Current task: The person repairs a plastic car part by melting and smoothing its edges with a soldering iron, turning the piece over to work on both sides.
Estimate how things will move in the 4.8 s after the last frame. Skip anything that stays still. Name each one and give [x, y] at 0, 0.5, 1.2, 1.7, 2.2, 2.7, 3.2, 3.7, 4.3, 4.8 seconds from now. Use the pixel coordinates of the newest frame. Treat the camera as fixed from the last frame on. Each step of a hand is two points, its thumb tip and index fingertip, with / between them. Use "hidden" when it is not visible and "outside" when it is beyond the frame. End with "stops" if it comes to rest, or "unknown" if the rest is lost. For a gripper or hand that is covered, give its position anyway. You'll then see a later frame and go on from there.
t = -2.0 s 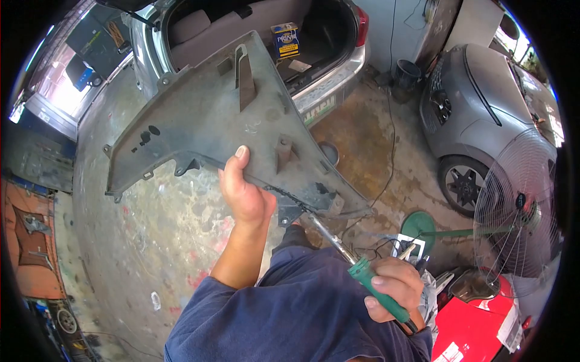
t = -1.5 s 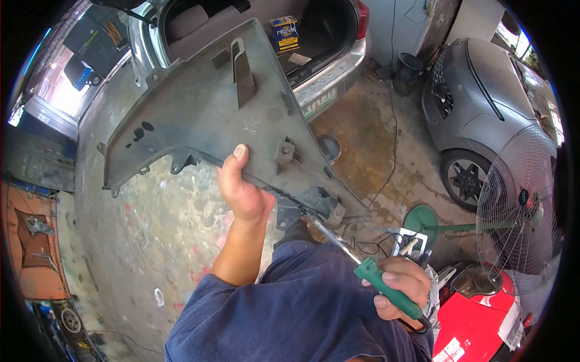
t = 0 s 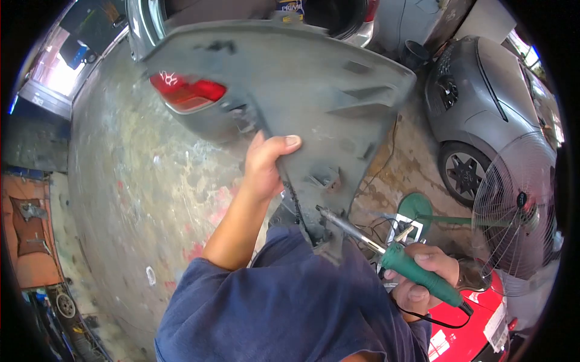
dark gray plastic car panel: [313, 95] [352, 139] [359, 149] [349, 146] [351, 152] [357, 154] stops
green-handled soldering iron: [395, 258] [382, 254] [344, 261] [359, 262] [356, 248] [336, 252] [334, 255] [334, 252] [334, 254] [330, 257]
left hand: [292, 142]/[303, 118] [330, 167]/[349, 155] [337, 177]/[357, 168] [327, 175]/[348, 162] [330, 178]/[348, 168] [332, 181]/[349, 172] stops
right hand: [397, 298]/[422, 256] [385, 288]/[410, 250] [355, 284]/[356, 265] [367, 294]/[376, 265] [365, 270]/[377, 235] [345, 269]/[356, 242] [339, 271]/[352, 245] [340, 266]/[351, 245] [340, 269]/[348, 249] [334, 271]/[344, 251]

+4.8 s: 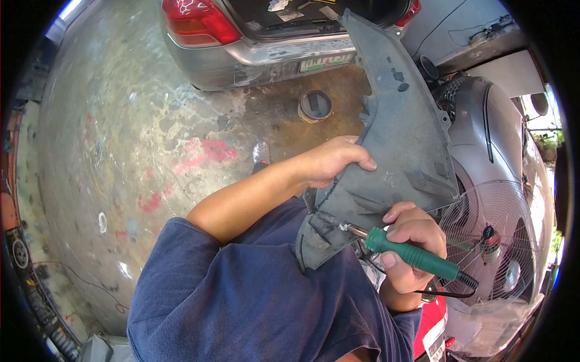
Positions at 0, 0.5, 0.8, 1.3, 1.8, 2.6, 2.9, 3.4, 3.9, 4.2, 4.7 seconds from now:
dark gray plastic car panel: [401, 143] [401, 143] [401, 142] [402, 143] [407, 150] stops
green-handled soldering iron: [378, 241] [376, 241] [377, 238] [378, 235] [408, 220] [401, 218] [399, 218] stops
right hand: [380, 256]/[394, 237] [378, 257]/[392, 238] [379, 254]/[393, 235] [380, 249]/[394, 230] [421, 226]/[426, 209] [408, 224]/[417, 208] [406, 222]/[417, 208] [411, 218]/[420, 205] [401, 215]/[415, 202] [407, 217]/[417, 203] [404, 219]/[416, 205]

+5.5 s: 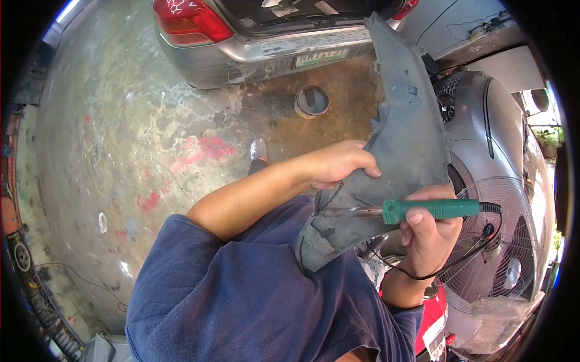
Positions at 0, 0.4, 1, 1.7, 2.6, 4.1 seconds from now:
dark gray plastic car panel: [407, 145] [405, 147] [413, 158] [405, 159] [402, 145] [407, 144]
green-handled soldering iron: [393, 212] [391, 211] [399, 212] [387, 221] [381, 252] [379, 254]
left hand: [377, 171]/[385, 169] [378, 169]/[391, 165] [379, 169]/[388, 179] [373, 172]/[383, 171] [374, 160]/[384, 154] [377, 162]/[389, 154]
right hand: [407, 209]/[415, 199] [397, 211]/[410, 203] [393, 222]/[407, 213] [386, 228]/[404, 216] [376, 272]/[401, 250] [376, 274]/[400, 254]

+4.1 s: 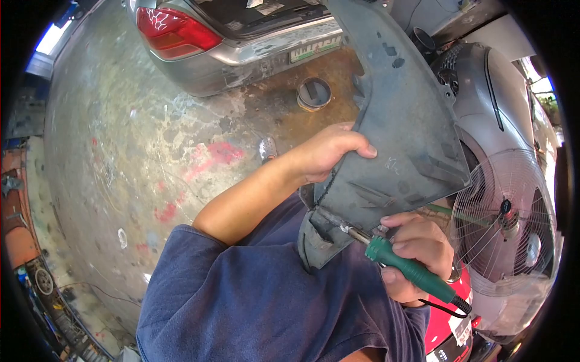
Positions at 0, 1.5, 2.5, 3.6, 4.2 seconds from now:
dark gray plastic car panel: [403, 127] [325, 116] [313, 148] [334, 127] [351, 185]
green-handled soldering iron: [379, 250] [440, 194] [396, 193] [395, 175] [439, 200]
left hand: [373, 150]/[386, 140] [315, 138]/[327, 129] [302, 144]/[314, 137] [317, 162]/[333, 155] [334, 191]/[341, 174]
right hand: [377, 270]/[401, 248] [429, 204]/[438, 189] [357, 222]/[386, 208] [397, 180]/[394, 166] [445, 208]/[443, 195]

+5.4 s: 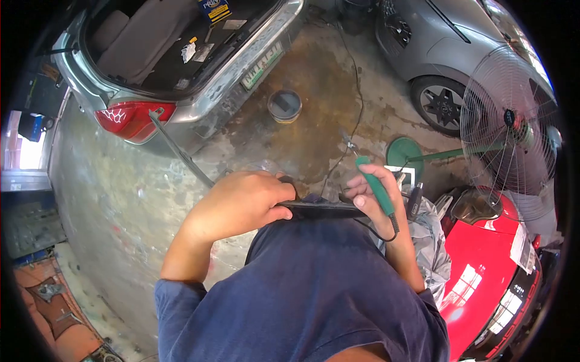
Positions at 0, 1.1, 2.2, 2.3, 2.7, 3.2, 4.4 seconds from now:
dark gray plastic car panel: [304, 209] [295, 197] [164, 97] [141, 134] [113, 181] [155, 240] [147, 245]
green-handled soldering iron: [364, 165] [431, 196] [401, 136] [337, 153] [221, 205] [180, 269] [169, 305]
left hand: [289, 216]/[287, 201] [281, 204]/[283, 191] [166, 153]/[203, 105] [138, 170]/[168, 121] [111, 205]/[131, 172] [143, 248]/[155, 237] [137, 255]/[145, 243]
right hand: [357, 200]/[363, 168] [444, 236]/[444, 190] [322, 172]/[376, 162] [280, 187]/[314, 183] [214, 241]/[209, 222] [184, 301]/[185, 257] [182, 314]/[162, 308]

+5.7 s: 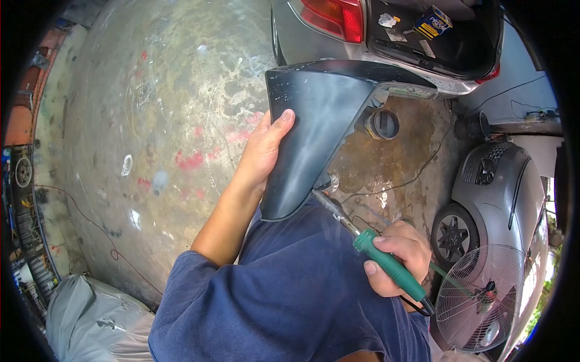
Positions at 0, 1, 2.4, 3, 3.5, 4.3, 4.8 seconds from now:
dark gray plastic car panel: [314, 116] [315, 121] [318, 112] [318, 104] [318, 106] [316, 113] [316, 116]
green-handled soldering iron: [366, 241] hidden [367, 249] [365, 249] [367, 248] [371, 248] [367, 254]
left hand: [290, 108]/[300, 107] [291, 113]/[301, 107] [291, 105]/[303, 103] [287, 102]/[296, 96] [287, 99]/[298, 95] [287, 105]/[304, 102] [289, 107]/[301, 103]

